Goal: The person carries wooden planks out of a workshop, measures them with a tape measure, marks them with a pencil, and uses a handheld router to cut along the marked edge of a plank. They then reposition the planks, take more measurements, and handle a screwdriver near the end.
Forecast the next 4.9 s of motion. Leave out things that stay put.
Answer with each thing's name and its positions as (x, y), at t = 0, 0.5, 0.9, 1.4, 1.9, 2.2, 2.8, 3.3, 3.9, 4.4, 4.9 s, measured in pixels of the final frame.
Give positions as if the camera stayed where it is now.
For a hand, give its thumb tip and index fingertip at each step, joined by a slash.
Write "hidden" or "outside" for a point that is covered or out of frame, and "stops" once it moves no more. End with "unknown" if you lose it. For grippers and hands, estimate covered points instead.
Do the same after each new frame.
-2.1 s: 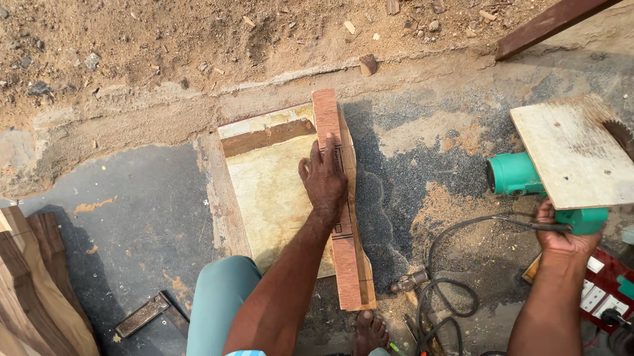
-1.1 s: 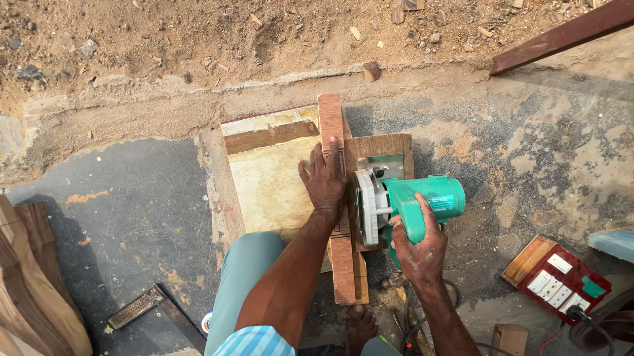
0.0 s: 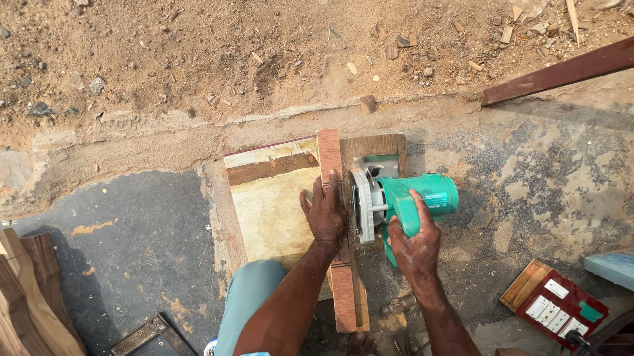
green power saw with wooden base plate: (393, 199) (394, 132) (460, 171) (523, 207) (519, 233) stops
reddish plywood strip with printed text: (338, 230) (338, 229) (338, 227) (338, 222) (300, 238) (279, 256) stops
curved light wooden plank: (358, 277) (358, 277) (358, 277) (358, 277) (358, 277) (351, 229) outside outside outside stops
curved light wooden plank with knots: hidden hidden hidden hidden hidden outside outside outside outside outside (152, 349)
left hand: (339, 200)/(331, 171) (335, 198)/(331, 166) (334, 199)/(331, 167) (349, 182)/(331, 155) (283, 188)/(271, 176) (223, 249)/(220, 227) outside (94, 306)/(53, 332) outside outside (191, 318)/(191, 291)
right hand: (393, 219)/(411, 190) (394, 135)/(415, 108) (501, 178)/(511, 157) (546, 219)/(533, 218) (369, 280)/(399, 255) (353, 265)/(379, 235) (306, 303)/(269, 283) (283, 257)/(267, 232) (299, 230)/(295, 205) (272, 281)/(252, 264) outside/(243, 301)

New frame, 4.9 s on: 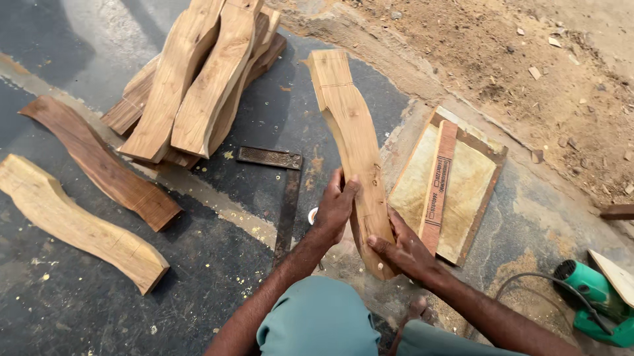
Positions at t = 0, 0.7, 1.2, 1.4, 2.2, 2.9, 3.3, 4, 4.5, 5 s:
curved light wooden plank with knots: (359, 163) (405, 212) (462, 228) (457, 226) stops
blue and white tape measure: (314, 216) (314, 216) (314, 216) (314, 216) (346, 228) (447, 286) (459, 217) (474, 184) stops
green pen: outside outside outside outside (431, 338) (435, 313) (508, 269) (528, 235) stops
left hand: (357, 181)/(350, 172) (402, 230)/(443, 211) (466, 234)/(469, 197) (457, 227)/(457, 199) (344, 213)/(343, 232) (435, 303)/(450, 265) (441, 227)/(436, 222) (455, 191)/(451, 188) stops
right hand: (373, 241)/(382, 207) (459, 278)/(471, 233) (442, 260)/(438, 255) (440, 259)/(434, 254) outside (433, 300)/(420, 297) (490, 261)/(484, 265) (511, 226)/(511, 223) (506, 224)/(506, 222) (505, 225)/(506, 222)

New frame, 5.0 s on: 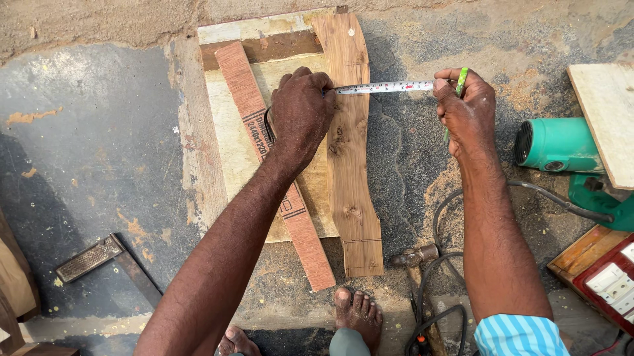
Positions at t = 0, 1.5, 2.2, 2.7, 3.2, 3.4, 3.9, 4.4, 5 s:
blue and white tape measure: (323, 93) (324, 91) (323, 69) stops
green pen: (460, 89) (400, 101) (445, 120) (441, 124) (444, 124) (441, 120) (404, 71) stops
left hand: (333, 95)/(328, 92) (336, 90)/(333, 90) (334, 70)/(331, 69) (333, 66)/(330, 66) (332, 65)/(331, 65) (332, 66)/(331, 65) (334, 61)/(333, 64) stops
right hand: (435, 85)/(436, 77) (378, 99)/(374, 91) (420, 113)/(419, 105) (416, 119)/(415, 111) (418, 117)/(419, 109) (414, 112)/(413, 105) (377, 70)/(376, 62) stops

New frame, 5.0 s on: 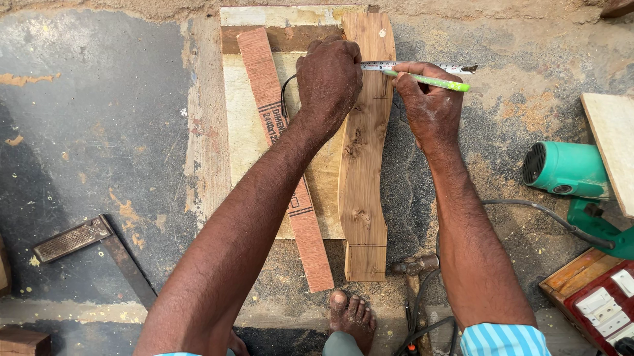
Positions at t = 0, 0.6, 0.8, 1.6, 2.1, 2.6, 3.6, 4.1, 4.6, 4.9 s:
reddish plywood strip with printed text: (284, 159) (284, 159) (284, 159) (346, 137) (354, 145) stops
blue and white tape measure: (348, 66) (332, 61) (202, 89) (140, 201) stops
green pen: (426, 80) (487, 148) (417, 306) (396, 324) stops
left hand: (357, 62)/(355, 64) (346, 60)/(340, 55) (233, 99)/(218, 75) (343, 84)/(315, 49) (351, 88)/(338, 57) stops
right hand: (396, 79)/(395, 70) (452, 160)/(445, 177) (402, 307)/(418, 327) (321, 254)/(356, 233) (319, 244)/(345, 219) (321, 245)/(347, 218) (322, 244)/(348, 217) stops

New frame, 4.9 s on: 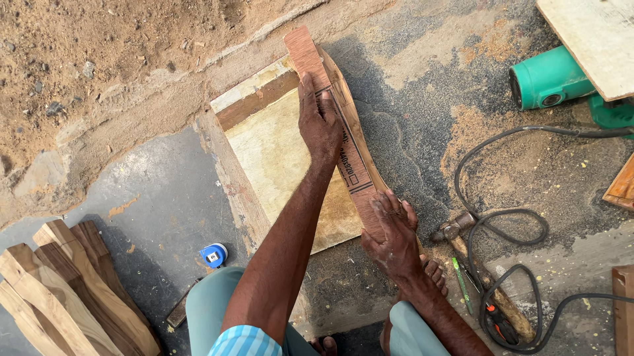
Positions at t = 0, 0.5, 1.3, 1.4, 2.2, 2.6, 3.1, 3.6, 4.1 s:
green power saw with wooden base plate: (589, 74) (589, 74) (589, 74) (589, 74) (589, 74) (619, 64) (472, 62) (405, 100) (403, 96)
reddish plywood strip with printed text: (342, 139) (342, 139) (344, 140) (344, 140) (348, 151) (357, 151) stops
left hand: (325, 94)/(308, 75) (325, 93)/(308, 74) (323, 94)/(310, 74) (323, 94)/(310, 75) (327, 94)/(313, 75) (341, 102)/(322, 78) (340, 108)/(322, 82) (350, 111)/(325, 81) (354, 114)/(326, 82)
right hand: (364, 231)/(375, 200) (366, 231)/(376, 200) (366, 231)/(375, 201) (366, 232)/(376, 201) (547, 197)/(550, 188) outside (501, 86)/(527, 42) (426, 144)/(447, 101) (426, 141)/(444, 96)

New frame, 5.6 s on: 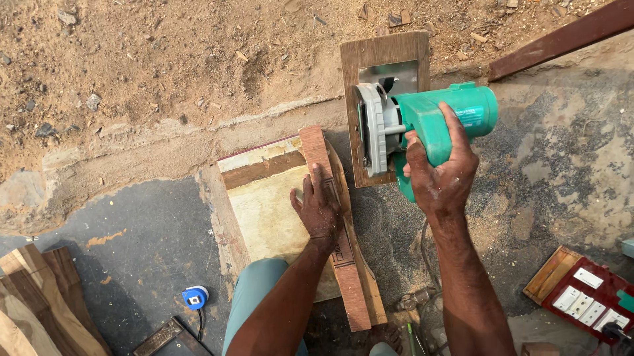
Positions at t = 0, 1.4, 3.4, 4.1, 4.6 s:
green power saw with wooden base plate: (411, 119) (518, 201) hidden hidden hidden
reddish plywood strip with printed text: (336, 229) (321, 213) hidden (210, 252) (210, 252)
curved light wooden plank with knots: (351, 229) (351, 229) outside outside outside
left hand: (328, 191)/(314, 164) (318, 179)/(287, 155) outside outside outside
right hand: (412, 141)/(441, 108) (568, 217)/(553, 205) unknown

